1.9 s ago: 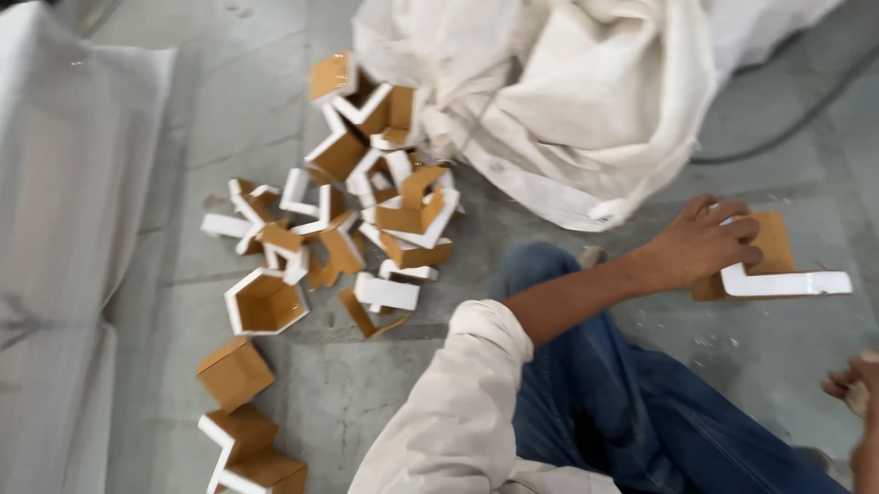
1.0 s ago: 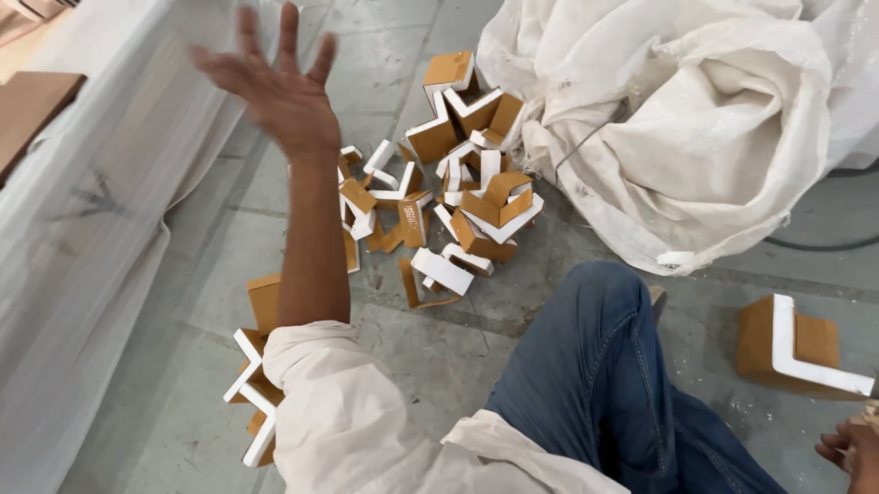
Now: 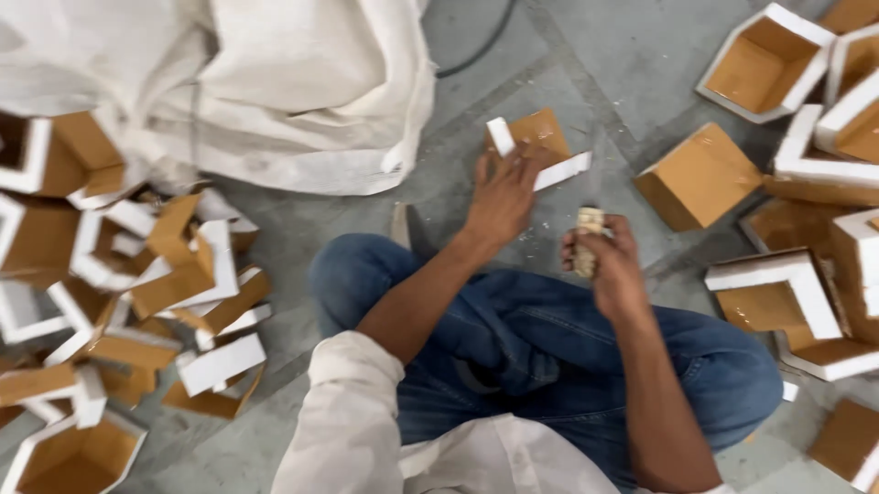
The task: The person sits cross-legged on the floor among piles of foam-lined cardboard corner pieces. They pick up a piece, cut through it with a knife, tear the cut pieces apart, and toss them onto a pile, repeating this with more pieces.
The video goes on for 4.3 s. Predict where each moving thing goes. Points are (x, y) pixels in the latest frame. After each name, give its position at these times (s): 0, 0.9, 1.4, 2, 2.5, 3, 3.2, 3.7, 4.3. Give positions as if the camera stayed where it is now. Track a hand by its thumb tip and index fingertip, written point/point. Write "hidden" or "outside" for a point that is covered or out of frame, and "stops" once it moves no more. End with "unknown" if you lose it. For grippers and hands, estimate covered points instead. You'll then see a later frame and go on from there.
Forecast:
knife with pale handle: (591, 220) (564, 177) (559, 182) (576, 193) (569, 190) (562, 201) (561, 199) (549, 198) (545, 206)
left hand: (532, 193)/(546, 156) (517, 197)/(523, 176) (518, 197)/(520, 172) (534, 206)/(531, 133) (539, 200)/(541, 183) (529, 200)/(532, 186) (527, 202)/(532, 193) (523, 204)/(529, 194) (520, 204)/(524, 192)
right hand: (581, 232)/(589, 222) (549, 211)/(556, 221) (553, 209)/(557, 220) (577, 223)/(579, 235) (569, 227)/(577, 235) (564, 238)/(575, 244) (563, 237)/(573, 243) (549, 226)/(559, 232) (545, 230)/(553, 223)

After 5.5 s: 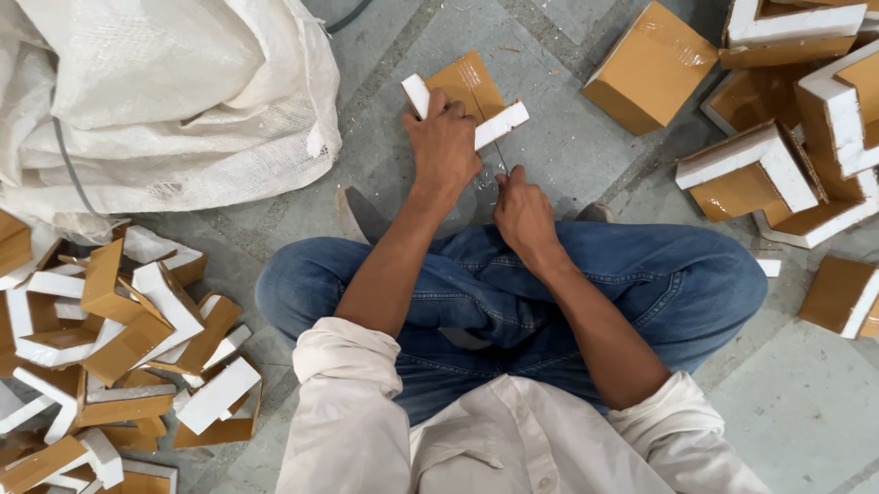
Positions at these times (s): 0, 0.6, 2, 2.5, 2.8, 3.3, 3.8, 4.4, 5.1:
knife with pale handle: (497, 151) (497, 149) (481, 159) (475, 151) (497, 170) (546, 138) (494, 131) (491, 131) (480, 117)
foam-lined cardboard corner piece: (464, 104) (466, 101) (449, 109) (453, 105) (453, 98) (471, 124) (473, 132) (482, 130) (480, 134)
left hand: (466, 148)/(468, 133) (465, 145)/(470, 134) (446, 156)/(449, 141) (452, 155)/(457, 141) (457, 147)/(458, 132) (488, 204)/(497, 166) (460, 125)/(416, 76) (462, 129)/(448, 94) (458, 130)/(452, 105)
right hand: (500, 179)/(512, 185) (504, 182)/(514, 190) (482, 182)/(492, 180) (481, 175)/(492, 168) (509, 197)/(522, 201) (557, 171)/(566, 180) (505, 170)/(517, 177) (503, 174)/(515, 175) (486, 153)/(499, 144)

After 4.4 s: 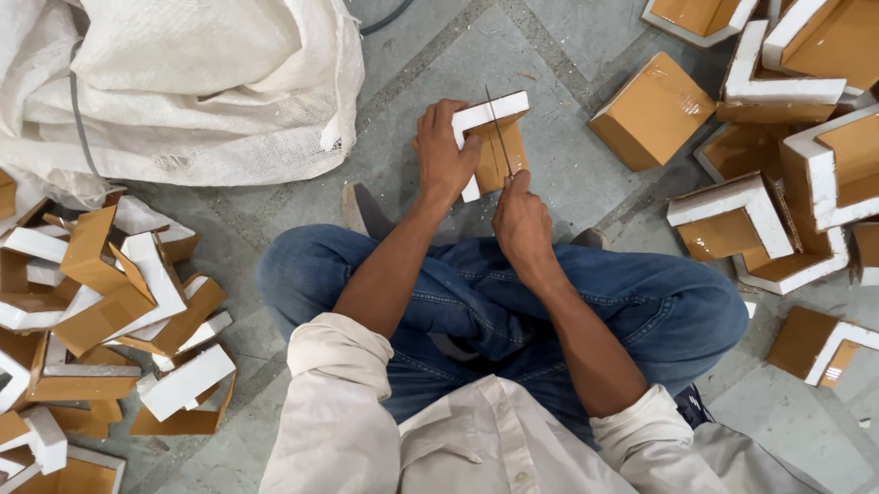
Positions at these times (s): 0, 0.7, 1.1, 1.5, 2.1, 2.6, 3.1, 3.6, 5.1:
knife with pale handle: (501, 141) (491, 129) (482, 103) (490, 160) (488, 158) (511, 209) (506, 177) (535, 192) (535, 192)
foam-lined cardboard corner piece: (490, 143) (489, 145) (485, 148) (486, 151) (485, 148) (476, 139) (434, 121) (487, 143) (486, 131)
left hand: (471, 140)/(463, 106) (468, 139)/(466, 116) (462, 140)/(460, 123) (463, 140)/(470, 116) (462, 135)/(468, 113) (436, 125)/(437, 100) (388, 106)/(394, 67) (458, 122)/(471, 88) (481, 155)/(492, 124)
right hand: (505, 185)/(516, 187) (490, 165)/(503, 159) (479, 162)/(495, 149) (493, 200)/(501, 193) (492, 182)/(499, 175) (525, 237)/(533, 236) (516, 186)/(532, 163) (502, 140)/(544, 53) (551, 108)/(563, 103)

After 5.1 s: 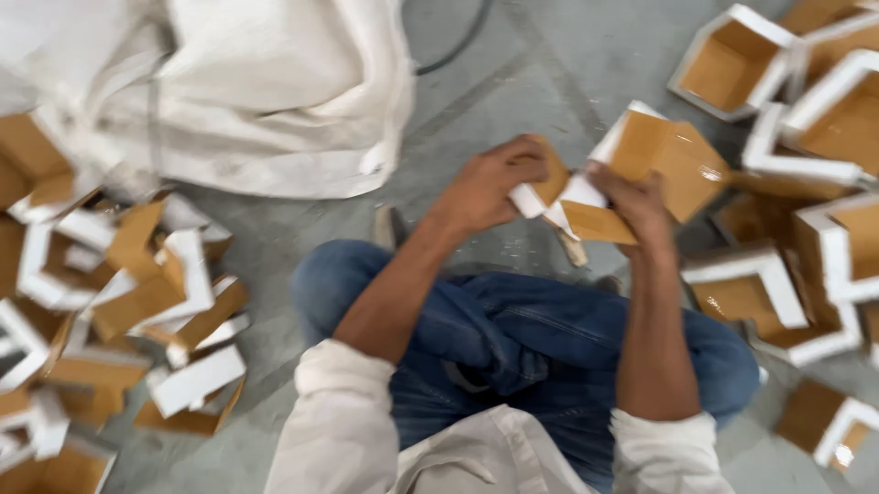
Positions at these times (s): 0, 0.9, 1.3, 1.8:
foam-lined cardboard corner piece: (538, 178) (531, 201) (710, 207) outside
foam and cardboard offcut strip: (614, 176) (4, 210) hidden hidden
left hand: (529, 200)/(546, 174) (541, 177)/(537, 148) (588, 224)/(587, 160) (549, 199)/(547, 151)
right hand: (597, 169)/(607, 166) (515, 190)/(574, 107) (725, 240)/(782, 211) (873, 254)/(869, 241)

